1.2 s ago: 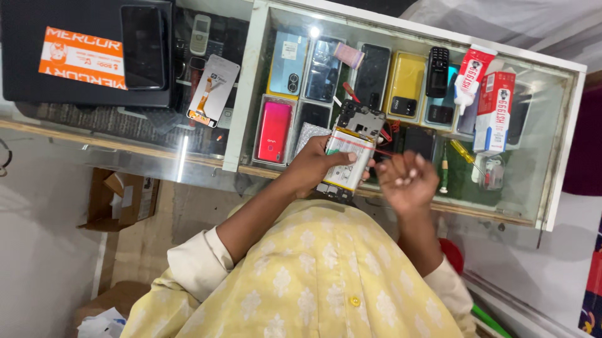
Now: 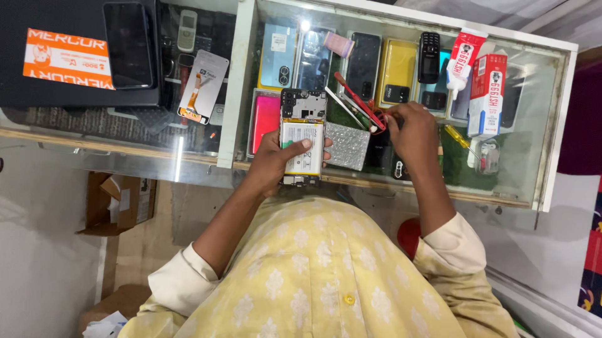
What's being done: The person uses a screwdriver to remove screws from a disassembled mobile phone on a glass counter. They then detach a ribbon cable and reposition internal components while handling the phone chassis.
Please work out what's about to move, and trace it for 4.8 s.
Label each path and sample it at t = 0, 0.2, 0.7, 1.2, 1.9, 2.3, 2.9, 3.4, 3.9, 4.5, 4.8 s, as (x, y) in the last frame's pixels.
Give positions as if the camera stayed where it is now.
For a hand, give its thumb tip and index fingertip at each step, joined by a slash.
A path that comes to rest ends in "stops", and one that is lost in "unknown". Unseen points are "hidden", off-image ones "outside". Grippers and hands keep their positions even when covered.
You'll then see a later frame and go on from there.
disassembled phone chassis with battery: (303, 137) (311, 136) (333, 131) (338, 134) (332, 125) (326, 123) (333, 117) (339, 131) (336, 136) stops
small thin metal tool: hidden (392, 107) hidden hidden hidden hidden hidden (351, 153) (352, 158) stops
left hand: (311, 143)/(319, 130) (317, 140)/(324, 128) (335, 138)/(348, 125) (342, 148)/(360, 128) (334, 141)/(346, 123) (331, 141)/(342, 122) (338, 152)/(324, 106) (353, 165)/(317, 103) (350, 166)/(315, 97) (348, 171)/(320, 97) (348, 170)/(321, 94)
right hand: (388, 119)/(391, 114) (387, 109)/(392, 103) (344, 157)/(338, 156) (350, 157)/(341, 151) (464, 324)/(433, 314) (403, 274)/(399, 267) (331, 145)/(335, 135) (353, 139)/(355, 133) (355, 145)/(354, 139) (355, 151)/(352, 148) (356, 151)/(354, 149)

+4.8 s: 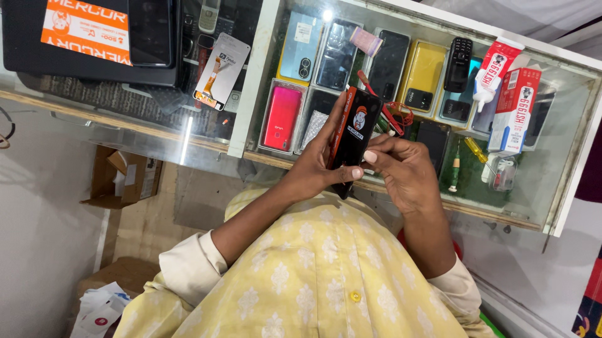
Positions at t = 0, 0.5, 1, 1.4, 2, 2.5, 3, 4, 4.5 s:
disassembled phone chassis with battery: (355, 139) (355, 136) (355, 135) (349, 149) (341, 163) (355, 174) (353, 172) (314, 149) (326, 147)
small thin metal tool: (365, 164) (365, 161) (367, 161) hidden hidden hidden hidden (428, 195) hidden
left hand: (363, 175)/(343, 93) (364, 171)/(342, 90) (368, 172)/(342, 91) (341, 169)/(356, 117) (315, 172)/(366, 164) (347, 186)/(369, 174) (348, 170)/(365, 168) (316, 146)/(320, 147) (327, 148)/(329, 145)
right hand: (372, 155)/(370, 153) (370, 152)/(369, 151) (374, 153)/(372, 151) (370, 151)/(373, 141) (363, 156)/(366, 137) (372, 167)/(382, 142) (368, 165)/(379, 137) (410, 184)/(422, 178) (408, 184)/(451, 174)

